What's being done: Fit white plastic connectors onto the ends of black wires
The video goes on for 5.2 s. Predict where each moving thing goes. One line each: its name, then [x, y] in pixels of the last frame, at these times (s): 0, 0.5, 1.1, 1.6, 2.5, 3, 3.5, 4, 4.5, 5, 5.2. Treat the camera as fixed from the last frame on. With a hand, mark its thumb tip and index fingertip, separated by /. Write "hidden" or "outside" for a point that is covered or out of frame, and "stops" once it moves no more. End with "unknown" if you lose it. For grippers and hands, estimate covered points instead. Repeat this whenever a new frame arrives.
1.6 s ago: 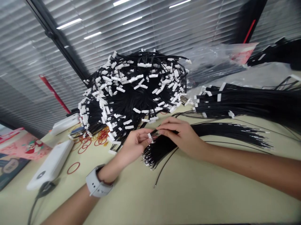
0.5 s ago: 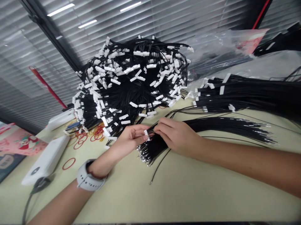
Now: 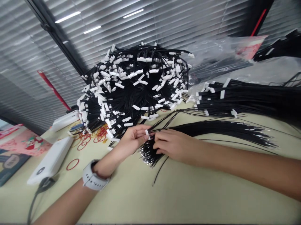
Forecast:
white connector with attached black wires: [147, 134] [147, 134] [148, 134] [149, 136] [150, 137] [151, 138] [151, 138] [151, 138] [147, 135] stops
left hand: [151, 136]/[153, 128] [151, 136]/[152, 128] [152, 137]/[152, 129] [152, 138]/[154, 131] [153, 140]/[156, 132] [155, 141]/[156, 133] [154, 141]/[157, 133] [154, 142]/[157, 134] [151, 138]/[154, 130] stops
right hand: [156, 148]/[156, 149] [164, 130]/[163, 134] [163, 131]/[165, 137] [161, 133]/[163, 139] [160, 136]/[162, 139] [160, 135]/[161, 140] [161, 136]/[161, 140] [160, 137]/[162, 142] [162, 139]/[164, 142] [167, 137]/[166, 140] [167, 139]/[166, 142]

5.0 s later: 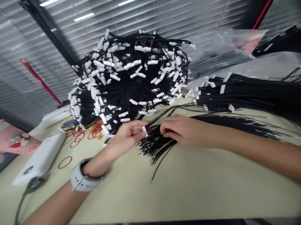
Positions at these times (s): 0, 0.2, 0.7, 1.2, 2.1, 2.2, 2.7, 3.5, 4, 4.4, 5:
white connector with attached black wires: [145, 131] [145, 131] [148, 133] [149, 133] [149, 133] [149, 134] [149, 134] [150, 137] [150, 138] [143, 127] [139, 125]
left hand: [149, 133]/[149, 125] [149, 134]/[150, 126] [152, 135]/[153, 128] [151, 136]/[153, 128] [153, 136]/[154, 128] [153, 136]/[154, 128] [153, 137]/[156, 129] [155, 140]/[158, 131] [156, 140]/[157, 131] [148, 130]/[151, 122] [145, 127]/[144, 129]
right hand: [166, 132]/[165, 136] [166, 134]/[165, 138] [160, 132]/[162, 137] [162, 132]/[164, 138] [162, 133]/[165, 139] [162, 133]/[165, 139] [161, 135]/[164, 140] [159, 137]/[161, 143] [159, 138]/[161, 145] [157, 149]/[156, 153] [161, 138]/[164, 143]

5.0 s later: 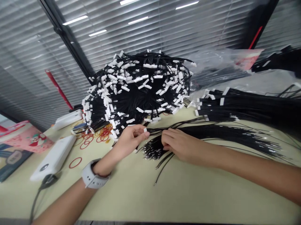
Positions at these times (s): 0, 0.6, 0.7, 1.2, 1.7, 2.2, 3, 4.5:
white connector with attached black wires: [145, 131] [149, 136] [150, 137] [152, 136] [154, 137] [156, 139] [156, 141] [157, 142]
left hand: [151, 133]/[149, 135] [153, 137]/[154, 142] [153, 138]/[154, 143] [155, 138]/[156, 139] [158, 139]/[159, 138] [160, 143]/[160, 141] [161, 144]/[160, 142] [160, 145]/[160, 145]
right hand: [165, 144]/[167, 149] [166, 134]/[165, 139] [165, 134]/[165, 139] [165, 136]/[166, 141] [168, 136]/[168, 142] [169, 138]/[169, 144] [168, 140]/[170, 146] [167, 141]/[168, 146]

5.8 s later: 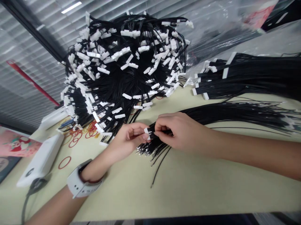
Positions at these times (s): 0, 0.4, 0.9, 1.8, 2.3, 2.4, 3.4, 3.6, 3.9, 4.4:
white connector with attached black wires: [147, 133] [147, 133] [147, 133] [146, 134] [148, 129] [147, 130] [147, 130] [149, 133] [148, 129] [142, 126]
left hand: [152, 135]/[152, 135] [151, 136]/[152, 135] [148, 137]/[153, 138] [144, 139]/[151, 140] [150, 128]/[153, 132] [150, 128]/[152, 133] [149, 128]/[153, 130] [151, 131]/[152, 135] [150, 128]/[153, 133] [145, 123]/[147, 126]
right hand: [160, 132]/[162, 137] [160, 131]/[160, 136] [158, 133]/[158, 138] [154, 133]/[156, 138] [155, 125]/[156, 130] [155, 126]/[157, 131] [158, 127]/[150, 118] [158, 130]/[148, 122] [156, 128]/[152, 125] [158, 141]/[158, 145]

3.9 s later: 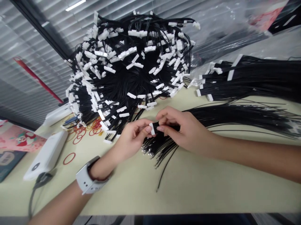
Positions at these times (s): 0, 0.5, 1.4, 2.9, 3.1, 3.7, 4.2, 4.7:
white connector with attached black wires: [152, 128] [146, 125] [146, 125] [146, 124] [146, 125] stops
left hand: [155, 127]/[157, 132] [149, 122]/[151, 125] [149, 122]/[151, 124] [148, 121]/[151, 124] [149, 121]/[152, 124] [149, 122]/[152, 124] [149, 122]/[152, 124] [151, 124]/[153, 124]
right hand: [161, 127]/[157, 124] [163, 140]/[162, 144] [163, 122]/[166, 129] [164, 118]/[162, 125] [160, 128]/[160, 132] [163, 124]/[164, 130] stops

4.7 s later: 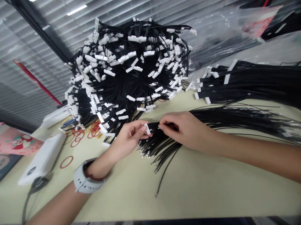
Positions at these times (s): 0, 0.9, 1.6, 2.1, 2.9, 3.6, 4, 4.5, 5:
white connector with attached black wires: [148, 129] [149, 131] [144, 127] [145, 129] [147, 131] [138, 121] [174, 94] [227, 77] [266, 65]
bundle of loose black wires with metal tips: [209, 118] [209, 118] [209, 118] [209, 118] [209, 118] [209, 118] [209, 118] [208, 118] [202, 120]
left hand: [150, 127]/[153, 127] [155, 129]/[155, 132] [150, 123]/[148, 126] [150, 125]/[149, 127] [152, 126]/[150, 128] [142, 118]/[144, 122] [185, 129]/[176, 104] [202, 132]/[187, 110] [190, 131]/[185, 113]
right hand: [164, 127]/[163, 132] [161, 128]/[161, 135] [158, 122]/[157, 126] [154, 129]/[156, 134] [155, 128]/[156, 134] [157, 124]/[154, 109] [168, 89]/[175, 99] unknown

